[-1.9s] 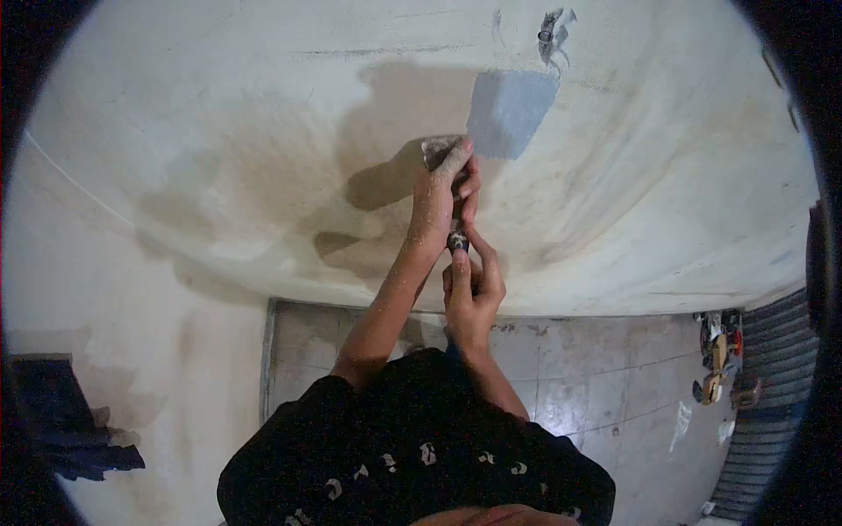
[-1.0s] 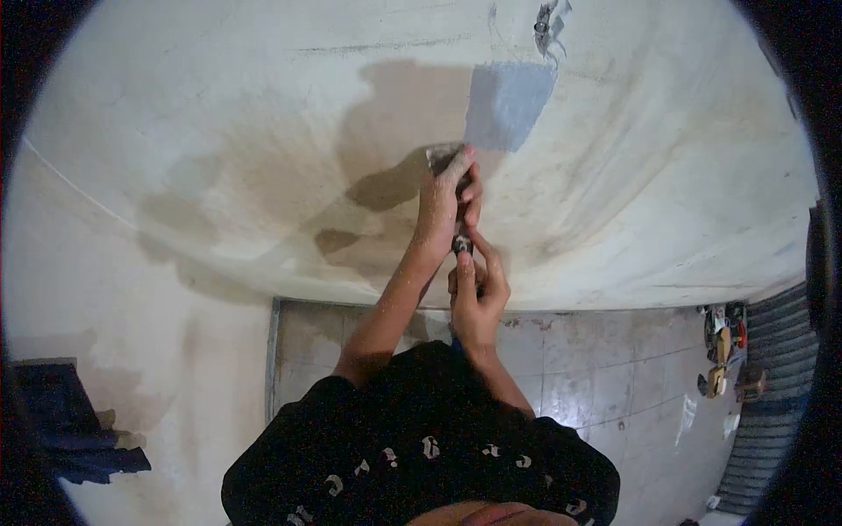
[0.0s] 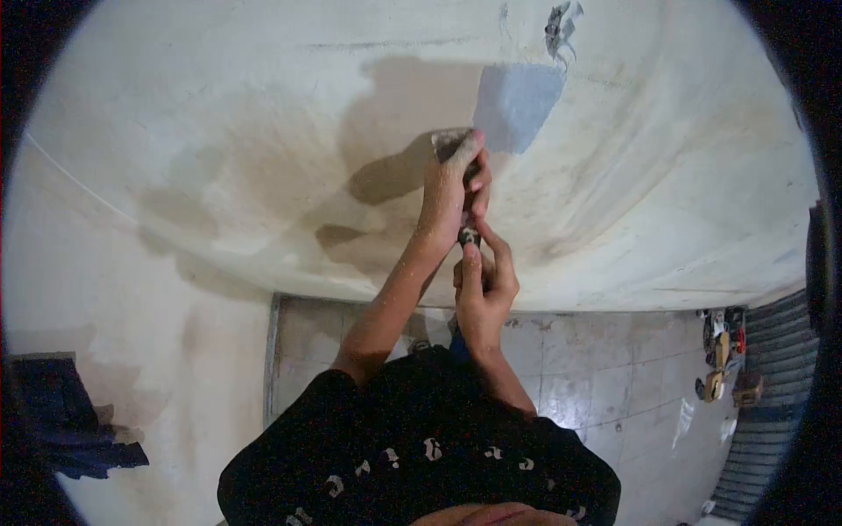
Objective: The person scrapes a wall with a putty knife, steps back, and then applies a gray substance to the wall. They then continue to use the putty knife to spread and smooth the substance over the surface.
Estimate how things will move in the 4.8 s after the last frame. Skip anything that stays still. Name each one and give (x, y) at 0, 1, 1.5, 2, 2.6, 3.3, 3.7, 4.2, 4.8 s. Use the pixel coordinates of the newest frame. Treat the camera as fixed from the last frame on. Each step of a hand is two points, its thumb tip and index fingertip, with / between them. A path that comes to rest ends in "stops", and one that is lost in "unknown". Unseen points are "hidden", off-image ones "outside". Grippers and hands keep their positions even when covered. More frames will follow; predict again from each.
metal putty knife with dark handle: (466, 205) (464, 216) (467, 209) (467, 193) (466, 189) (465, 182) (469, 168) (466, 180) (463, 178)
left hand: (478, 137)/(480, 170) (473, 148)/(477, 178) (479, 135)/(480, 169) (478, 125)/(481, 158) (478, 121)/(481, 153) (479, 106)/(481, 141) stops
right hand: (469, 250)/(476, 225) (467, 257)/(474, 233) (469, 248)/(477, 223) (470, 242)/(477, 216) (470, 234)/(478, 208) (470, 225)/(477, 199) (473, 216)/(481, 193) (471, 228)/(477, 200) (466, 227)/(475, 199)

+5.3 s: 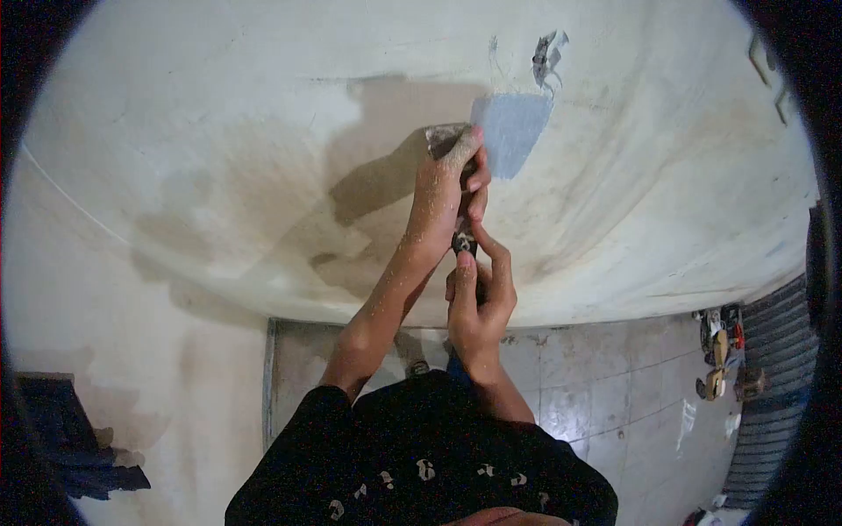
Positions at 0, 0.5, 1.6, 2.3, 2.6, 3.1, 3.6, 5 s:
metal putty knife with dark handle: (463, 208) (463, 199) (467, 192) (470, 189) (469, 189) (469, 171) (468, 170) (489, 157)
left hand: (479, 133)/(479, 169) (478, 123)/(479, 160) (480, 109)/(484, 146) (478, 107)/(483, 143) (478, 102)/(482, 139) (478, 88)/(481, 129) (477, 85)/(480, 126) (502, 80)/(506, 116)
right hand: (463, 259)/(471, 229) (465, 250)/(472, 223) (472, 243)/(477, 215) (474, 238)/(481, 209) (475, 235)/(480, 206) (476, 222)/(484, 193) (474, 222)/(483, 194) (496, 210)/(502, 180)

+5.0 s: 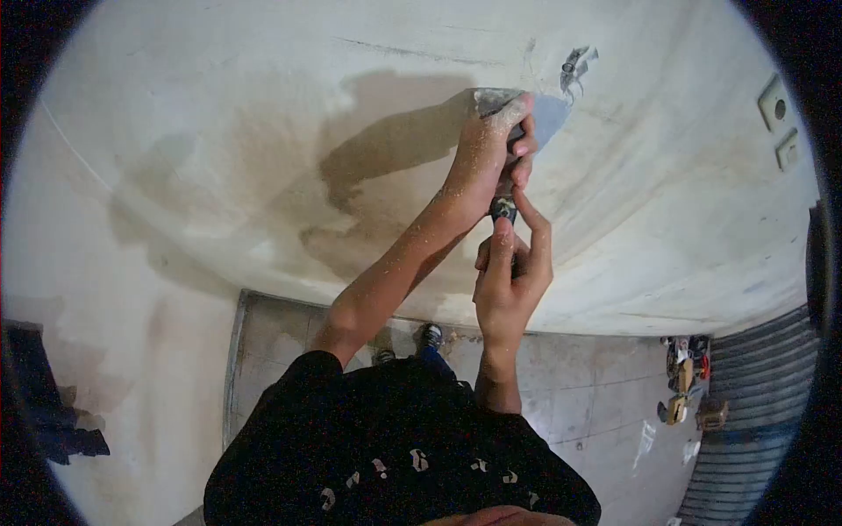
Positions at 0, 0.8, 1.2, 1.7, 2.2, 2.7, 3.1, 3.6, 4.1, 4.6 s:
metal putty knife with dark handle: (507, 175) (470, 222) (457, 229) (455, 227) (458, 207) (449, 225) (450, 228) (446, 229) stops
left hand: (533, 105)/(529, 139) (504, 162)/(497, 186) (479, 175)/(477, 198) (476, 173)/(473, 196) (480, 149)/(475, 175) (473, 174)/(468, 197) (472, 176)/(469, 200) stops
right hand: (506, 226)/(515, 197) (466, 257)/(475, 236) (455, 263)/(463, 241) (451, 261)/(459, 240) (453, 243)/(461, 224) (445, 257)/(453, 238) (443, 265)/(453, 246) stops

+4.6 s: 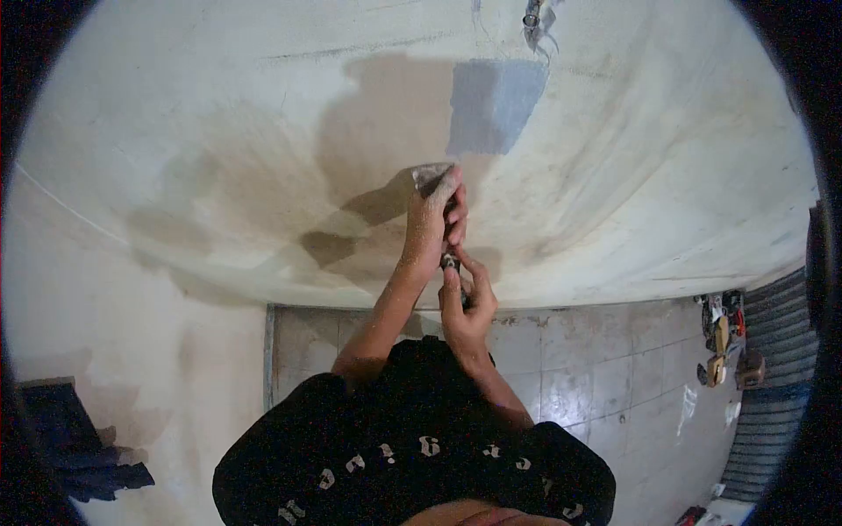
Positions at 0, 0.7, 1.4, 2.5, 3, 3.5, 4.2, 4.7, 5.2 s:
metal putty knife with dark handle: (446, 234) (452, 230) (450, 237) (453, 239) (454, 227) (454, 238) (452, 237) (455, 217) (450, 238)

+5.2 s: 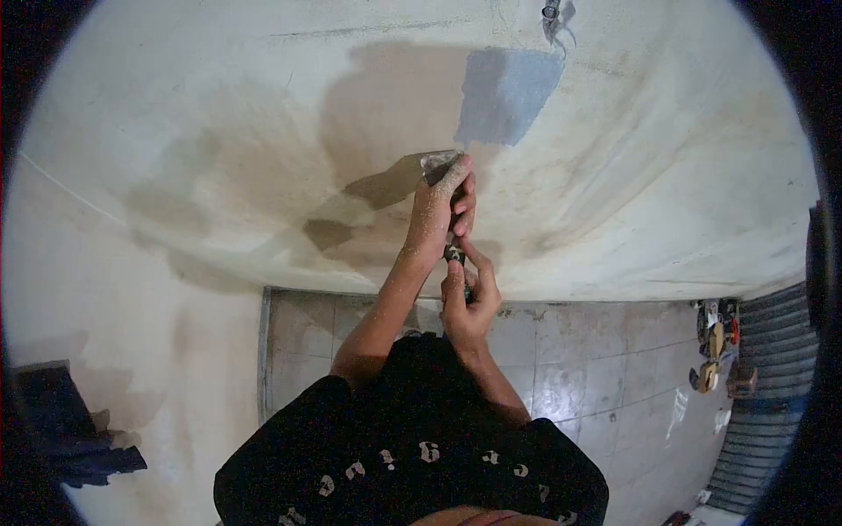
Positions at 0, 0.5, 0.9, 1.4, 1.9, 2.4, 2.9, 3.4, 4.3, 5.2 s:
metal putty knife with dark handle: (451, 225) (453, 224) (455, 230) (454, 221) (452, 215) (453, 218) (452, 220) (454, 219) (450, 202) (448, 207)
left hand: (467, 156)/(465, 187) (471, 159)/(468, 189) (470, 162)/(467, 194) (472, 155)/(468, 188) (469, 149)/(465, 180) (468, 153)/(464, 186) (470, 150)/(465, 184) (469, 153)/(464, 186) (469, 140)/(464, 176) (467, 134)/(460, 168)
right hand: (452, 262)/(463, 238) (454, 264)/(465, 240) (455, 273)/(467, 248) (454, 262)/(463, 238) (453, 256)/(462, 234) (456, 257)/(465, 234) (455, 261)/(465, 236) (454, 262)/(464, 238) (451, 246)/(460, 223) (452, 240)/(460, 217)

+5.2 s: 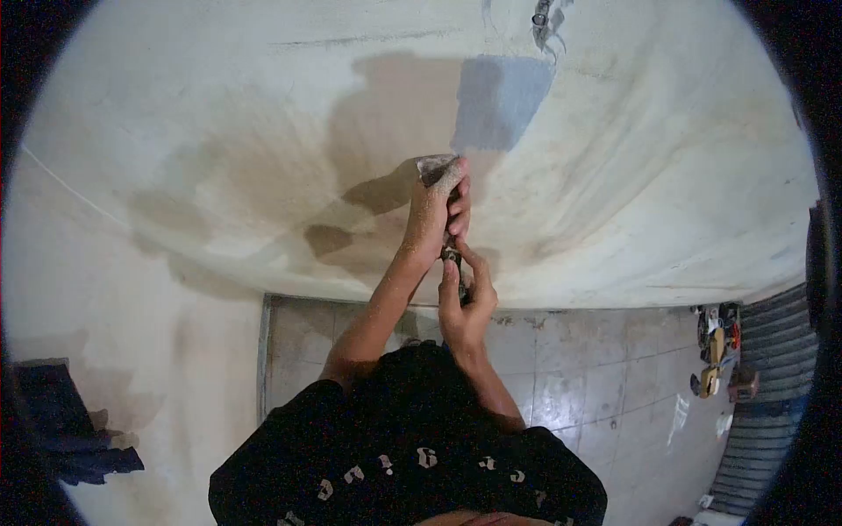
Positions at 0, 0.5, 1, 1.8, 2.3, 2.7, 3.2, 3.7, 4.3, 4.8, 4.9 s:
metal putty knife with dark handle: (447, 227) (447, 235) (450, 240) (454, 241) (453, 245) (449, 246) (449, 247) (444, 242) (440, 227) stops
left hand: (466, 156)/(460, 189) (465, 169)/(459, 200) (467, 176)/(462, 208) (472, 178)/(466, 209) (470, 180)/(466, 212) (464, 181)/(462, 215) (462, 183)/(460, 216) (466, 175)/(459, 208) (456, 166)/(453, 192) stops
right hand: (452, 259)/(459, 236) (449, 271)/(459, 248) (450, 278)/(461, 256) (456, 281)/(466, 259) (456, 283)/(466, 259) (455, 286)/(465, 262) (452, 286)/(461, 263) (444, 279)/(455, 256) (444, 262)/(450, 241) stops

